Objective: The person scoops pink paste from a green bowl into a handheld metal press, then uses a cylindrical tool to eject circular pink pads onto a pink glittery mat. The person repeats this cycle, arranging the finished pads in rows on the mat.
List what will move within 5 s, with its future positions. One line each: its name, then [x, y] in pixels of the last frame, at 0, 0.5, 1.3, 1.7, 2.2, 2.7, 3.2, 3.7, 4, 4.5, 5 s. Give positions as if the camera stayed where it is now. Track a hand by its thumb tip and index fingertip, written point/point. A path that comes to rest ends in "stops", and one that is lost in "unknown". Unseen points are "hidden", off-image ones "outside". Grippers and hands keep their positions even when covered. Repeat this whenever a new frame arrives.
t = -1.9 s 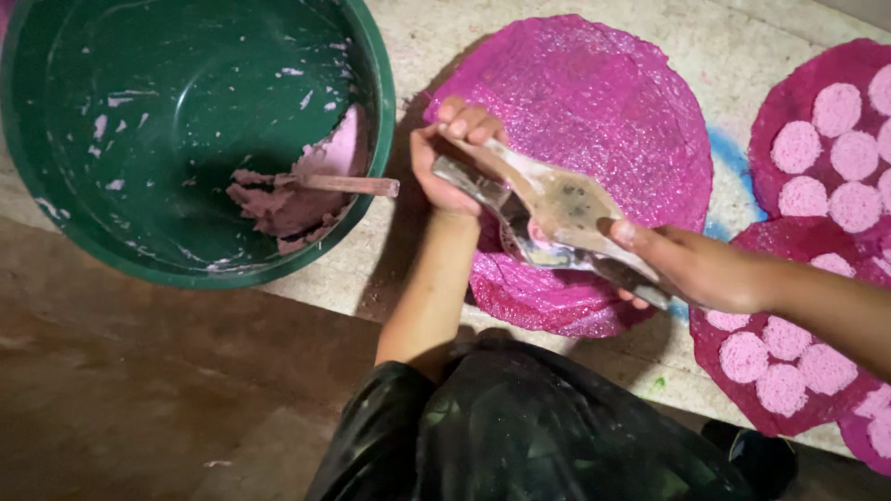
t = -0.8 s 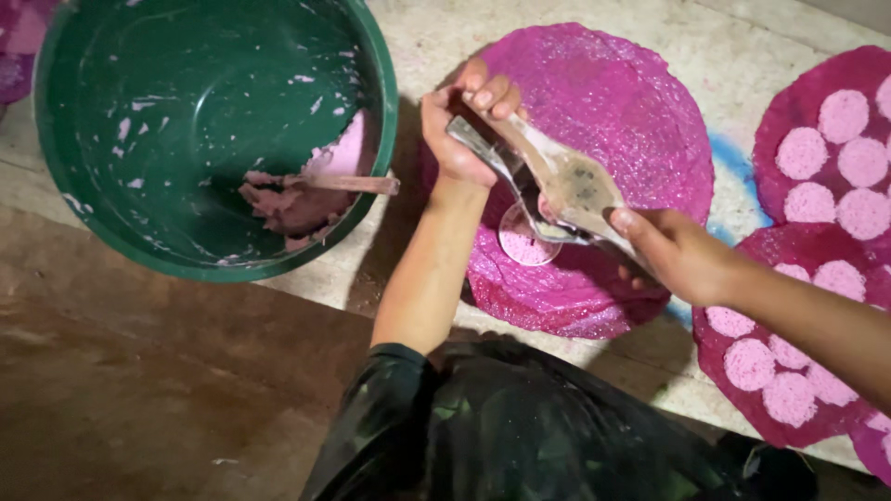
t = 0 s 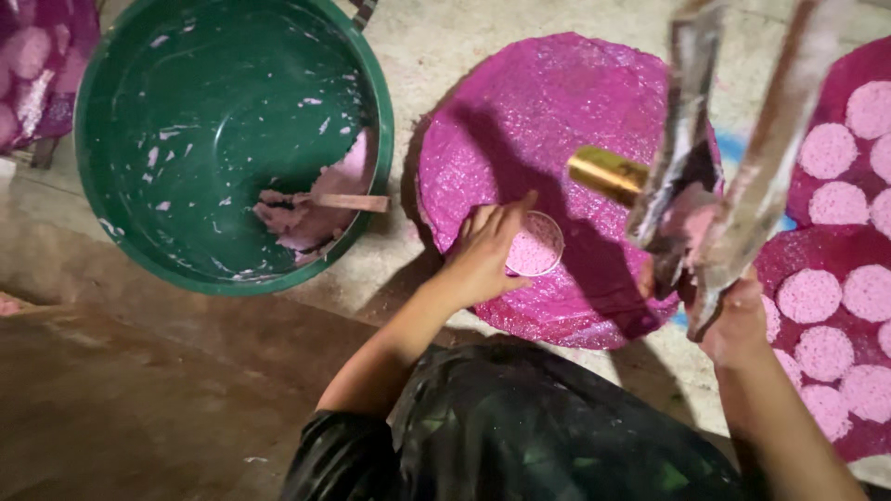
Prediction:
metal hand press with brass barrel: [696, 223] [734, 232] [732, 235] [581, 243] [537, 200] [542, 183] [557, 192] [530, 185] [612, 193] [791, 227] outside
white ring mold: [532, 244] [505, 184] [528, 213] [519, 226] [519, 226] [519, 226] [519, 226] [519, 226] [519, 226] [524, 169] [517, 186]
left hand: [528, 284]/[527, 191] [512, 228]/[490, 141] [507, 251]/[523, 240] [444, 139]/[519, 106] [393, 110]/[430, 134] [415, 94]/[440, 124] [430, 111]/[453, 134] [403, 94]/[437, 112] [524, 242]/[505, 164] [532, 213]/[508, 125] outside/[645, 484]
right hand: [750, 290]/[681, 234] [791, 314]/[739, 244] [789, 307]/[703, 255] [652, 257]/[619, 305] [585, 214]/[609, 255] [591, 196]/[606, 219] [602, 200]/[623, 233] [576, 195]/[583, 220] [684, 252]/[623, 246] [798, 302]/[733, 292] outside

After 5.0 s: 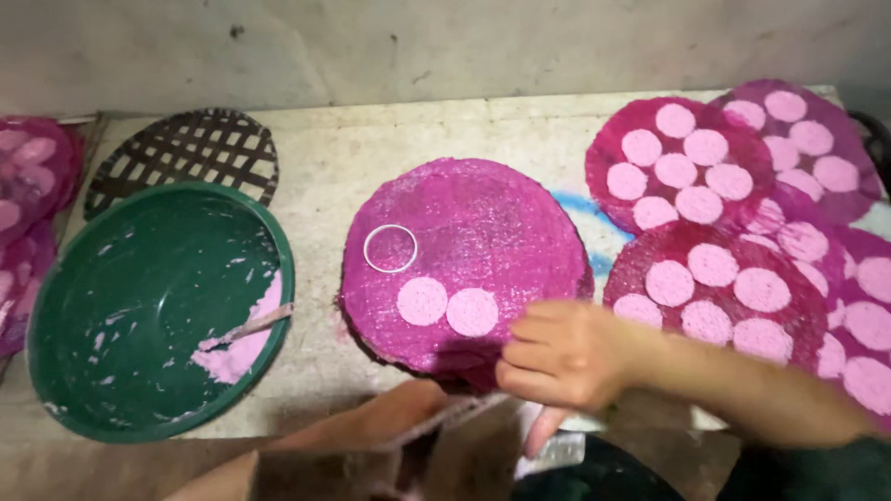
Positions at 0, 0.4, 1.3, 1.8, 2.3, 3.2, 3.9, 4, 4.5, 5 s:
metal hand press with brass barrel: [466, 452] outside [36, 377] [23, 398] [37, 387] [56, 385] [44, 366] [26, 376] [0, 376] [94, 372]
wooden spatula: [251, 327] [251, 327] [209, 310] [221, 298] [243, 342] [153, 322] [76, 352] [96, 340] [106, 339] [139, 322]
left hand: [466, 440]/[479, 428] outside [82, 387]/[70, 383] [55, 386]/[26, 367] [73, 379]/[48, 361] [102, 385]/[66, 340] [62, 377]/[45, 337] [45, 378]/[5, 341] [30, 377]/[15, 340] [108, 369]/[103, 338]
right hand: [517, 454]/[510, 367] outside [214, 316]/[209, 304] [225, 306]/[230, 301] [252, 357]/[238, 347] [100, 383]/[86, 368] [93, 360]/[76, 332] [112, 345]/[106, 325] [129, 346]/[115, 330] [45, 394]/[34, 386]

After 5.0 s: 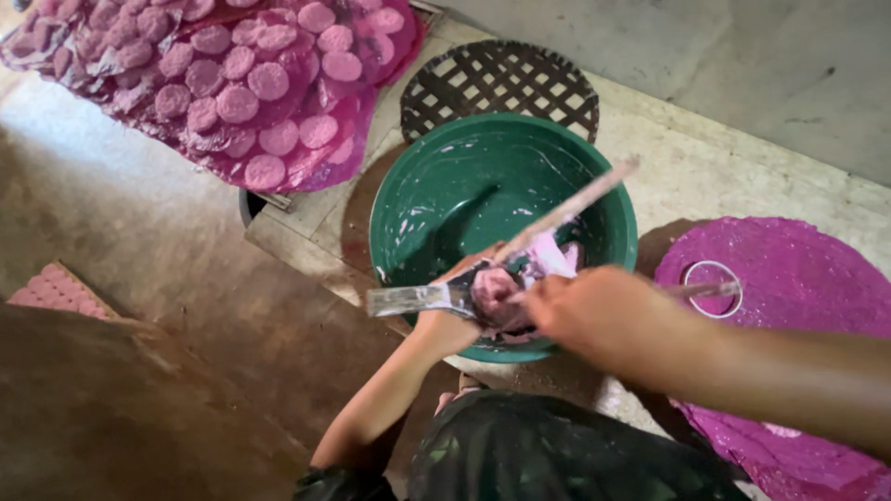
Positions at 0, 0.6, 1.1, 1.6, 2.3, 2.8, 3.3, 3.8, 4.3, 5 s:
metal hand press with brass barrel: [487, 285] [448, 242] [449, 189] [468, 168] [464, 152] [645, 322] [749, 388] outside outside outside
white ring mold: [711, 288] [711, 288] [711, 288] [711, 288] [711, 288] [711, 288] [711, 288] [772, 284] [759, 293] [788, 356]
wooden spatula: [668, 292] [560, 262] [532, 280] [533, 263] [600, 311] [625, 269] stops
round glittery magenta mat: [787, 341] [787, 341] [787, 341] [787, 341] [787, 341] [787, 341] [787, 341] [787, 341] [787, 341] [865, 330]
left hand: [504, 290]/[505, 259] [463, 251]/[464, 206] [467, 209]/[445, 160] [474, 198]/[445, 125] [490, 182]/[475, 139] [592, 362]/[618, 323] [765, 444]/[768, 411] [784, 321]/[813, 296] [722, 336]/[739, 314] [768, 391]/[733, 331]
right hand: [569, 317]/[543, 300] [623, 293]/[592, 272] [559, 311]/[539, 272] [562, 302]/[549, 265] [628, 321]/[613, 311] [830, 330]/[801, 212] [821, 459]/outside outside outside outside

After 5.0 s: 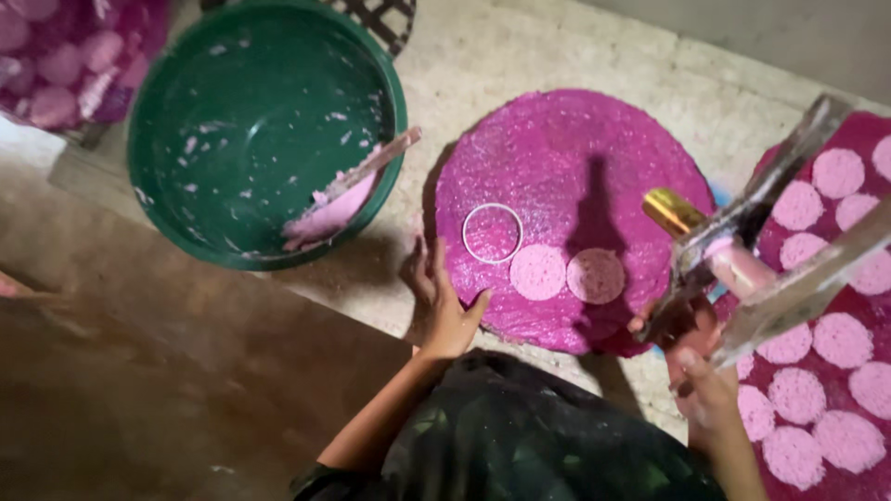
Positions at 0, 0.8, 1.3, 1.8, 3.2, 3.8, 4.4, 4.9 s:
metal hand press with brass barrel: [731, 271] [506, 295] [478, 242] [512, 232] [556, 259] [678, 292] [698, 313] [719, 320]
white ring mold: [493, 232] [493, 232] [493, 232] [493, 232] [493, 232] [493, 232] [482, 269] [479, 268]
left hand: [488, 294]/[438, 241] [380, 207]/[438, 170] [361, 169]/[373, 162] [395, 146]/[417, 155] [430, 234]/[445, 211] [455, 290]/[450, 281] [472, 272]/[473, 269] [454, 294]/[452, 286]
right hand: [680, 358]/[674, 290] [591, 311]/[550, 334] [542, 254]/[552, 309] [562, 253]/[583, 279] [600, 326]/[555, 288] [712, 362]/[650, 312] [732, 386]/[669, 325] [745, 390]/[681, 330]

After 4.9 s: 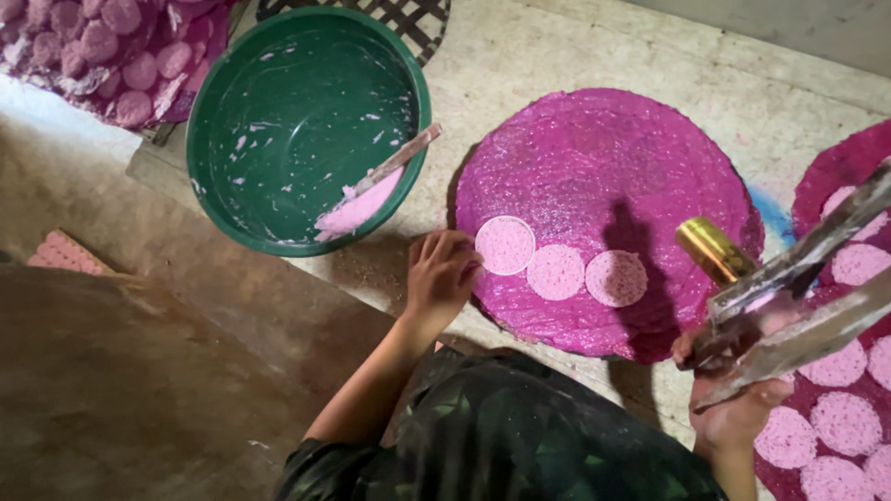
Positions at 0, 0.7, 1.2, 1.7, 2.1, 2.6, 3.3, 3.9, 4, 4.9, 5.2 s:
metal hand press with brass barrel: [768, 313] [753, 306] [748, 308] [775, 311] [788, 290] [552, 245] [533, 209] [520, 213] [532, 213] [609, 212] [760, 268]
white ring mold: [504, 245] [502, 239] [501, 235] [533, 182] [532, 208] [510, 235] [510, 235] [510, 235] [510, 235] [510, 235] [518, 246]
left hand: [478, 270]/[477, 261] [484, 259]/[485, 210] [503, 265]/[481, 185] [501, 220]/[461, 166] [515, 243]/[523, 235] [441, 135]/[483, 138] [436, 138]/[452, 159] [414, 133]/[435, 158] [429, 139]/[450, 161] [506, 248]/[506, 173] [510, 279]/[515, 200]
right hand: [788, 391]/[725, 324] [779, 388]/[711, 327] [767, 387]/[722, 316] [783, 394]/[754, 314] [801, 371]/[732, 314] [623, 260]/[608, 311] [573, 216]/[608, 256] [560, 220]/[571, 241] [572, 217]/[590, 250] [652, 259]/[613, 247] [770, 340]/[707, 299]

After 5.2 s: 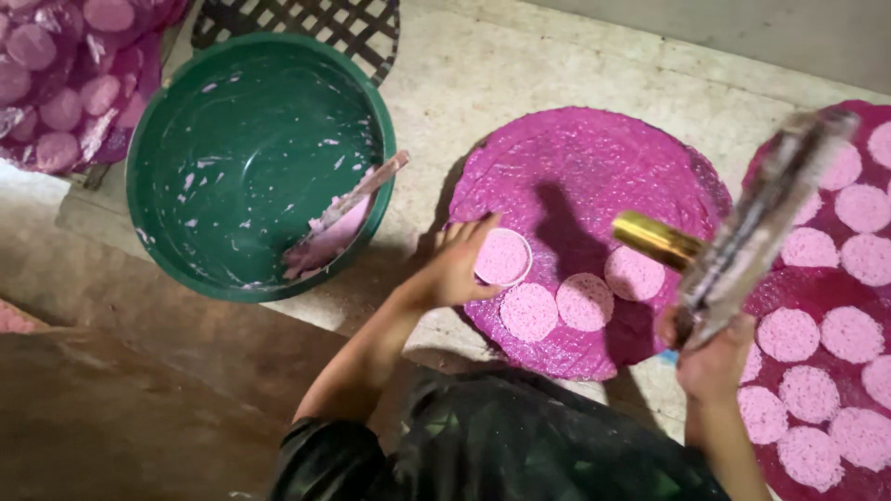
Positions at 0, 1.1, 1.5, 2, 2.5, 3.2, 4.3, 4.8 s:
metal hand press with brass barrel: [731, 257] outside [135, 342] [105, 241] [102, 255] [94, 254] [131, 261] [163, 237]
white ring mold: [501, 257] [515, 216] stops
wooden spatula: [358, 195] [358, 195] [358, 195] [363, 221] [359, 260] [306, 283] [276, 255] [275, 257]
left hand: [497, 291]/[493, 212] [434, 422]/[454, 406] [128, 395]/[182, 370] [139, 268]/[128, 260] [114, 261]/[84, 219] [95, 252]/[90, 208] [157, 289]/[126, 225] [186, 267]/[169, 215]
right hand: [751, 323]/[685, 291] outside [299, 242]/[270, 245] [318, 240]/[302, 226] [347, 279]/[343, 265] [279, 293]/[288, 282] [157, 291]/[149, 264] [150, 284]/[151, 269]

